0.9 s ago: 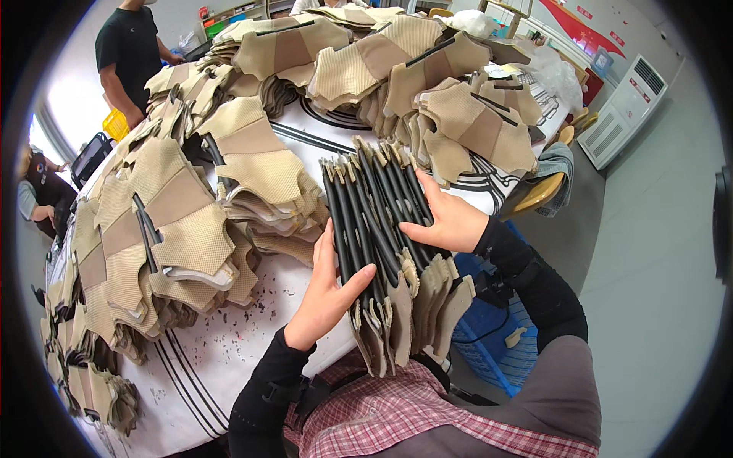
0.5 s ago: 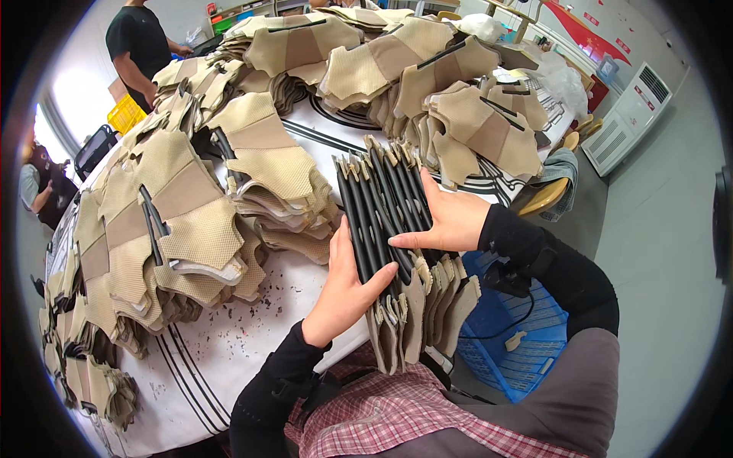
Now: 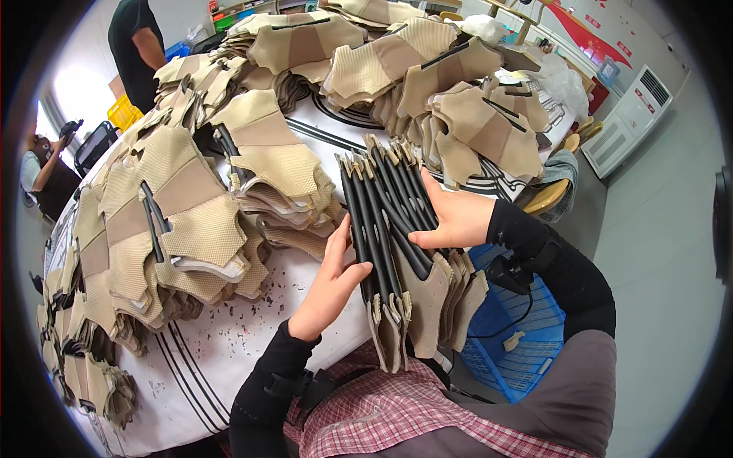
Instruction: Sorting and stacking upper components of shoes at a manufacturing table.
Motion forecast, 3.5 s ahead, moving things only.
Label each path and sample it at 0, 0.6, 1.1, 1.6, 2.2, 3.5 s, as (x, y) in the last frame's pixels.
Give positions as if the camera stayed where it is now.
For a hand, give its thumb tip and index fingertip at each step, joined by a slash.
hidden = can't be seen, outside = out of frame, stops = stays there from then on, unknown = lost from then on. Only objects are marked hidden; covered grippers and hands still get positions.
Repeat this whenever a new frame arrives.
stack of beige shoe uppers with black trim: (401, 243) (390, 238) (389, 251) (382, 249) (378, 255) (385, 242)
single beige shoe upper: (487, 129) (487, 129) (487, 129) (488, 121) (532, 217) (443, 234)
left hand: (373, 266)/(345, 215) (420, 241)/(431, 213) (428, 244)/(428, 222) (416, 244)/(419, 221) (413, 246)/(417, 222) (342, 264)/(344, 247)
right hand: (414, 242)/(436, 169) (433, 199)/(419, 190) (498, 150)/(501, 124) (507, 137)/(509, 120) (491, 158)/(495, 156) (406, 223)/(421, 166)

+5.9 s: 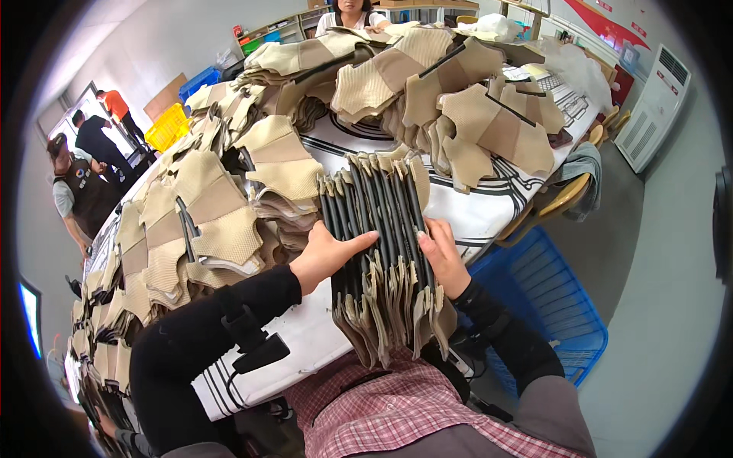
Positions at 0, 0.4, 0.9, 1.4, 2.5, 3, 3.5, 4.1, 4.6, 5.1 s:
stack of beige shoe uppers with black trim: (381, 246) (384, 247) (330, 243) (203, 373) (207, 346) stops
left hand: (372, 234)/(344, 225) (351, 222)/(353, 226) (305, 363)/(275, 285) (224, 405)/(230, 380) outside unknown
right hand: (420, 237)/(420, 217) (443, 230)/(417, 224) (357, 361)/(322, 300) (216, 401)/(173, 383) outside outside outside outside (502, 451)/(488, 400) outside

